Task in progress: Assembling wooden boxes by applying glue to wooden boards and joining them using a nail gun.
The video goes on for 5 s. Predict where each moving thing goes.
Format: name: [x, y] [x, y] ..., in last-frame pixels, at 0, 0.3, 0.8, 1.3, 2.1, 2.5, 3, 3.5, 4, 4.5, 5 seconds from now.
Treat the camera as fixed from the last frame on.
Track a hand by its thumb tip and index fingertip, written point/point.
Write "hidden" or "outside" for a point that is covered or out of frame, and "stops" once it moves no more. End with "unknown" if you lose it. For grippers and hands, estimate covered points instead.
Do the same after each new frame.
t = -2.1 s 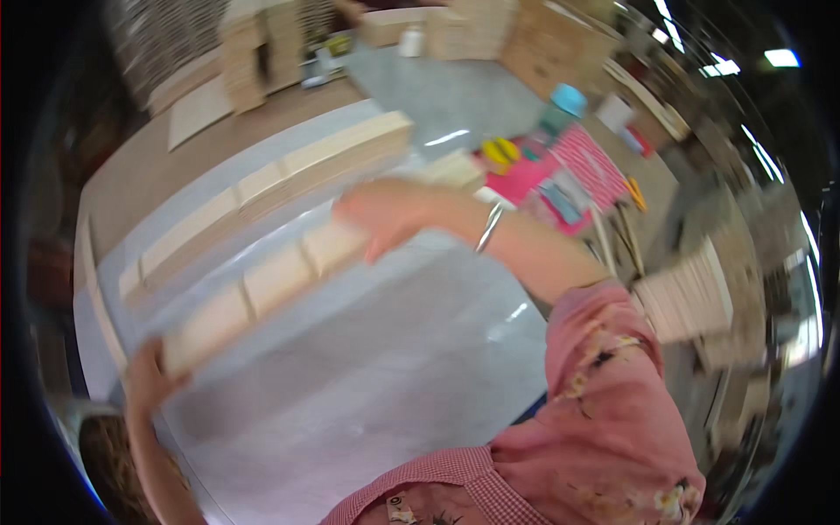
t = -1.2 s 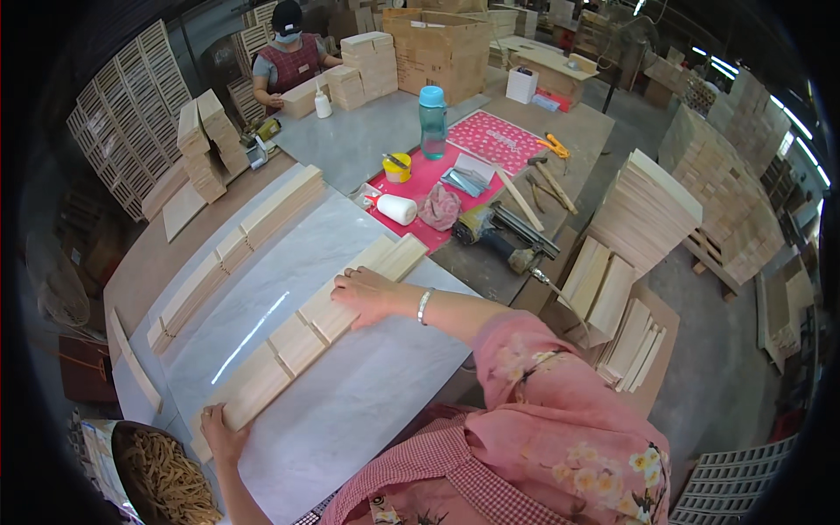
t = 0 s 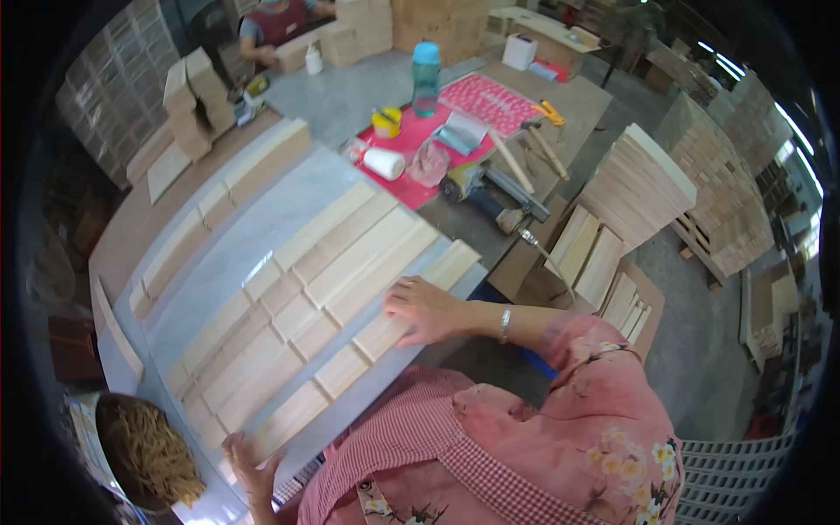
grooved wooden box-frame strip: [360, 354] [337, 357] [338, 357] [331, 362] [335, 357] [336, 357] [331, 363] [325, 359] stops
left hand: [276, 452]/[247, 433] [271, 442]/[247, 427] [241, 447]/[213, 447] [243, 445]/[216, 448] [207, 411]/[195, 420] [204, 412]/[194, 419] [206, 402]/[190, 404] [192, 382]/[175, 387] [194, 372]/[181, 378] [193, 373]/[180, 379] [357, 372]/[315, 330]
right hand: [401, 338]/[392, 313] [392, 326]/[386, 308] [439, 243]/[438, 229] [442, 239]/[441, 226] [414, 223]/[418, 218] [422, 213]/[423, 208] [412, 206]/[406, 198] [389, 189]/[388, 180] [381, 191]/[389, 182] [377, 190]/[391, 182] [320, 233]/[314, 214]

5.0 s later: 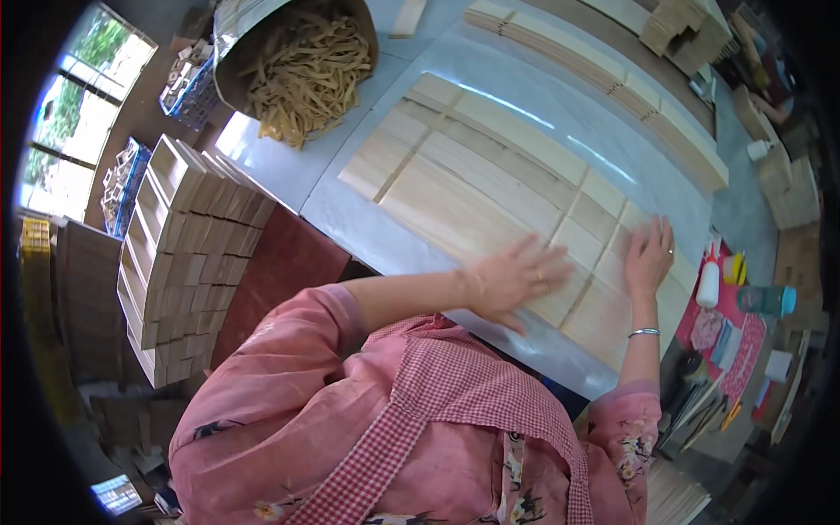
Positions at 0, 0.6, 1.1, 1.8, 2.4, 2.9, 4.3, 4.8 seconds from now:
white glue bottle with red nozzle: [709, 283] [709, 283] [706, 281] [649, 228] [611, 313] [600, 354] [561, 279] [596, 281]
crumpled pink rag: [706, 329] [706, 329] [706, 329] [706, 329] [706, 329] [706, 329] [713, 301] [706, 312]
left hand: [525, 318]/[564, 268] [536, 300]/[564, 249] [533, 296]/[560, 246] [537, 294]/[565, 245] [538, 291]/[565, 242] [549, 302]/[569, 250] [567, 303]/[585, 265] [591, 277]/[600, 252]
right hand: [642, 234]/[658, 222] [619, 207]/[631, 194] [697, 286]/[714, 293] [652, 225]/[662, 237] [613, 314]/[631, 319] [604, 363]/[613, 359] [715, 298]/[717, 303] [589, 295]/[620, 282]

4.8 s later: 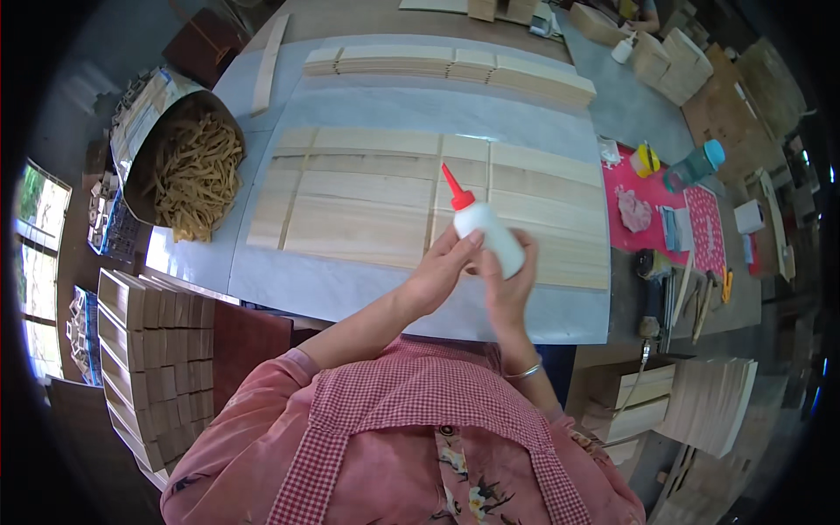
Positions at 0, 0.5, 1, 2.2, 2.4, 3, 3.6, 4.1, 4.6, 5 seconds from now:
white glue bottle with red nozzle: [486, 236] [497, 165] [477, 163] [357, 156] [341, 130] [312, 182] [288, 251] [254, 199] [228, 202] [239, 177]
left hand: [476, 235]/[481, 211] [394, 269]/[388, 210] [392, 270]/[385, 211] [305, 168]/[299, 145] [304, 164]/[301, 145] [295, 182]/[295, 160] [294, 192]/[292, 169] [242, 197]/[245, 177] stops
right hand: [483, 251]/[512, 226] [501, 165]/[520, 165] [483, 159]/[506, 162] [380, 156]/[401, 150] [354, 132]/[380, 127] [334, 184]/[357, 170] [319, 247]/[342, 227] [277, 180]/[290, 148] [247, 186]/[252, 162] [255, 164]/[259, 140]

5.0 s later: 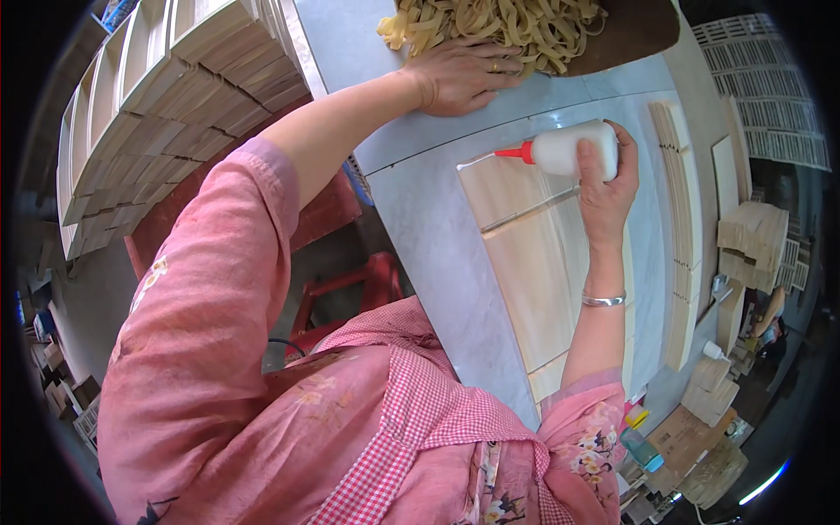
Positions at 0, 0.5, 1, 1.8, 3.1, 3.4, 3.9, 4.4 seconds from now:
grooved wooden box-frame strip: [514, 289] [514, 289] [514, 289] [514, 289] [514, 289] [510, 308] [515, 310] [577, 291]
white glue bottle with red nozzle: [572, 151] [611, 145] [634, 141] [653, 141] [623, 421] stops
left hand: [490, 87]/[516, 74] [487, 88]/[512, 75] [486, 90]/[510, 76] [484, 91]/[509, 75] [470, 237]/[526, 206] [503, 302]/[547, 283] [494, 307]/[549, 286] [489, 224]/[493, 218]
right hand: [580, 144]/[603, 125] [622, 137]/[640, 126] [641, 132]/[661, 126] [659, 134]/[679, 134] [602, 406]/[623, 411] [540, 415]/[571, 406] [539, 420]/[557, 414] [591, 402]/[599, 399]

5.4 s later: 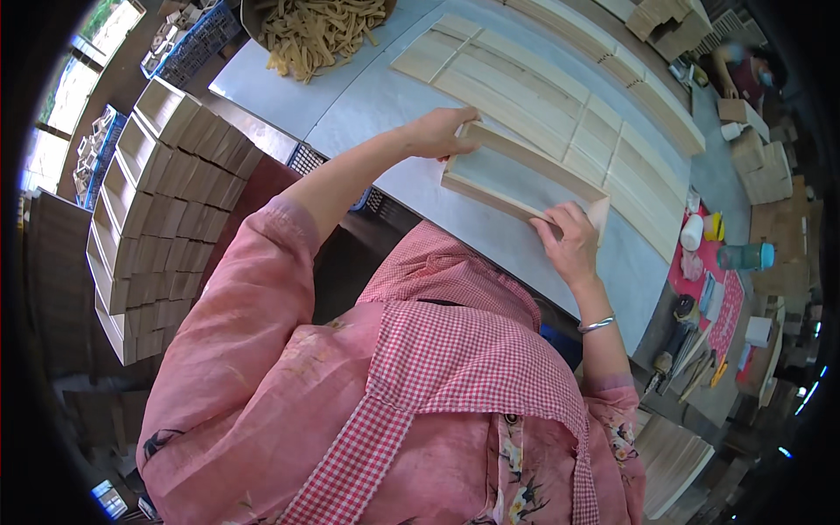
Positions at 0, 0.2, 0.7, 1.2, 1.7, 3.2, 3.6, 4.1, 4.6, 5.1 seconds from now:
grooved wooden box-frame strip: [528, 179] [528, 181] [522, 192] [531, 205] [564, 231] [577, 197] [577, 197] [567, 205] [562, 213] [565, 218]
tan rubber band: hidden hidden hidden hidden hidden [540, 231] [585, 180] [557, 202] [547, 228] hidden
left hand: [471, 145]/[472, 129] [475, 152]/[474, 130] [438, 191]/[477, 129] [450, 191]/[493, 132] [482, 214]/[535, 156] [541, 229]/[525, 214] [507, 115]/[472, 103] [484, 178]/[474, 155] [467, 205]/[470, 178] [460, 192]/[481, 169]
right hand: [537, 222]/[546, 218] [539, 222]/[546, 218] [583, 242]/[614, 190] [593, 274]/[618, 210] [607, 300]/[639, 241] [546, 283]/[559, 275] [634, 277]/[650, 281] [601, 304]/[624, 280] [596, 300]/[616, 296] [583, 289]/[591, 281]

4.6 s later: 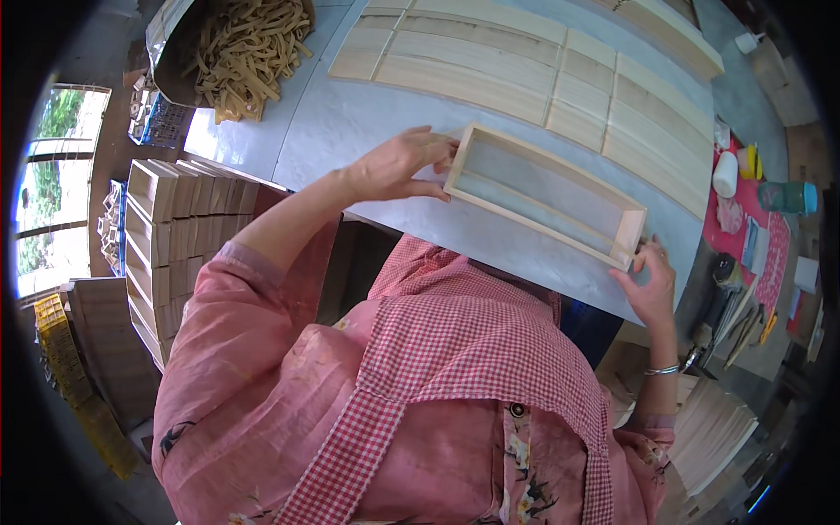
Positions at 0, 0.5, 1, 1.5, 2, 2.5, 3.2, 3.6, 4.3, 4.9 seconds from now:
grooved wooden box-frame strip: [546, 196] [555, 195] [555, 196] [561, 200] [556, 197] [563, 200] [559, 200] [557, 199] [551, 197] [559, 199]
left hand: [443, 201]/[438, 171] [435, 187]/[453, 154] [414, 169]/[444, 152] [415, 173]/[429, 155] [416, 179]/[422, 166] [424, 180]/[435, 151] [450, 109]/[447, 121] [448, 116]/[442, 131] [446, 187]/[445, 184] [501, 228]/[515, 212]
right hand: [615, 275]/[637, 270] [600, 263]/[608, 253] [603, 248]/[604, 248] [611, 255]/[617, 251] [603, 259]/[608, 254] [610, 255]/[622, 235] [625, 200]/[621, 202] [621, 206]/[621, 198] [625, 277]/[623, 268] [719, 211]/[734, 195]

